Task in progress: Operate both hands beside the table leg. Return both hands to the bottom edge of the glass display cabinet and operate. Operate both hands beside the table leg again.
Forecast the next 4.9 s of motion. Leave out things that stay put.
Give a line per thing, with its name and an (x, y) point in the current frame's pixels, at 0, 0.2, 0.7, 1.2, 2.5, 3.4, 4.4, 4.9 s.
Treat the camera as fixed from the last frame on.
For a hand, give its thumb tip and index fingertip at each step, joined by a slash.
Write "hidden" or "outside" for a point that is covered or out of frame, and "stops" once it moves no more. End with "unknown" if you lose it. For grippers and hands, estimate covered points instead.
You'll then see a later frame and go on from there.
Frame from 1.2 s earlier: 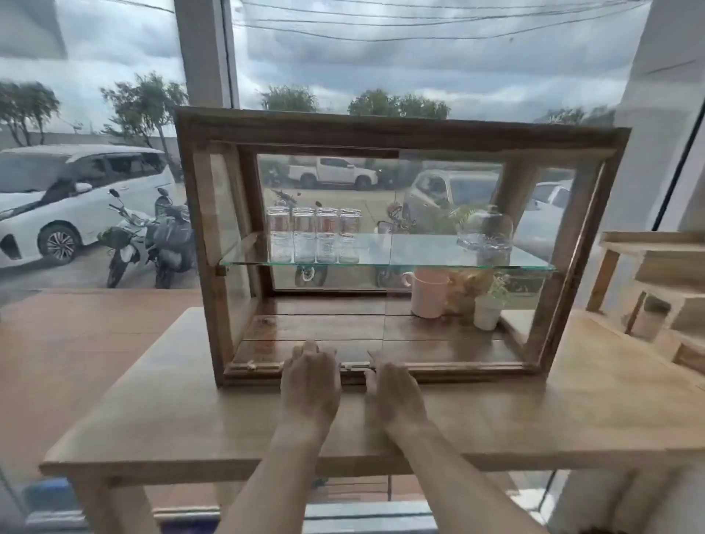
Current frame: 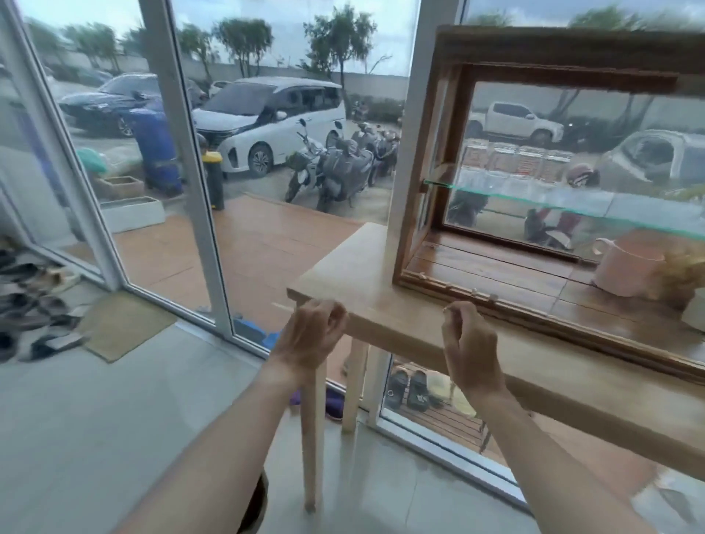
left hand: (343, 318)/(340, 322) (246, 351)/(243, 353) (161, 424)/(168, 419) (175, 389)/(180, 383) (482, 285)/(476, 283) (358, 294)/(354, 298) (151, 412)/(153, 412) (241, 306)/(243, 310)
right hand: (452, 315)/(446, 315) (326, 351)/(320, 351) (229, 424)/(222, 417) (273, 376)/(262, 379) (502, 296)/(498, 298) (414, 304)/(419, 305) (229, 401)/(221, 394) (316, 301)/(311, 301)

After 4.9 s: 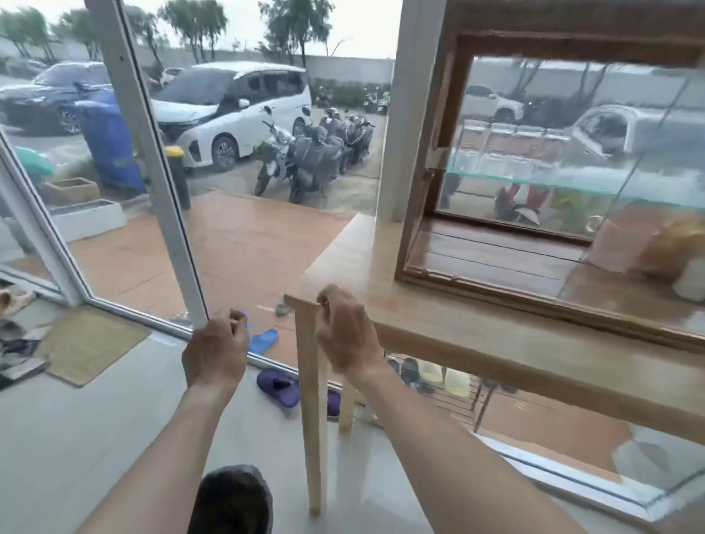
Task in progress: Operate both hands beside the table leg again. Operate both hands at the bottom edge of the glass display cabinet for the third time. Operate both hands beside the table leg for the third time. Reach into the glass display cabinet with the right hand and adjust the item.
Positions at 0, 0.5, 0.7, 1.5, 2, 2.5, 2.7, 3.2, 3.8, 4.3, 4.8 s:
sliding glass door panel: (655, 204) (655, 204) (655, 204) (655, 204) (655, 204) (655, 204) (655, 204) (655, 204) (655, 204) outside outside
left hand: (242, 317)/(244, 321) (405, 273)/(405, 277) (426, 269)/(426, 270) (386, 272)/(383, 278) (226, 320)/(230, 325) (156, 429)/(165, 433) (143, 441)/(150, 445) (216, 347)/(222, 359) (495, 289)/(496, 301) (498, 326)/(485, 301) (494, 328)/(482, 302)
right hand: (326, 306)/(321, 306) (475, 282)/(474, 276) (467, 271)/(473, 265) (464, 275)/(467, 283) (278, 321)/(284, 322) (217, 423)/(214, 423) (229, 430)/(214, 420) (311, 339)/(299, 334) (685, 317)/(655, 318) outside outside

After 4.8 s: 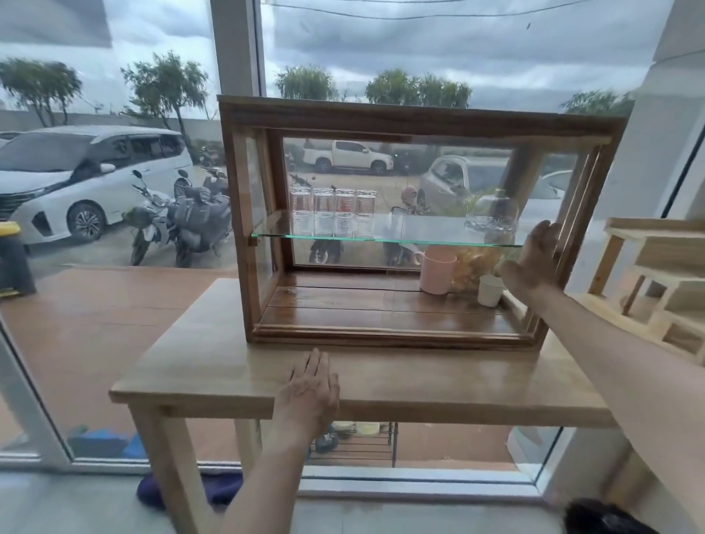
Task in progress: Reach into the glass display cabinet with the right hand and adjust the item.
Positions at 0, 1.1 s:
sliding glass door panel: (479, 242) (335, 237)
right hand: (496, 273)/(540, 223) (366, 260)/(418, 219)

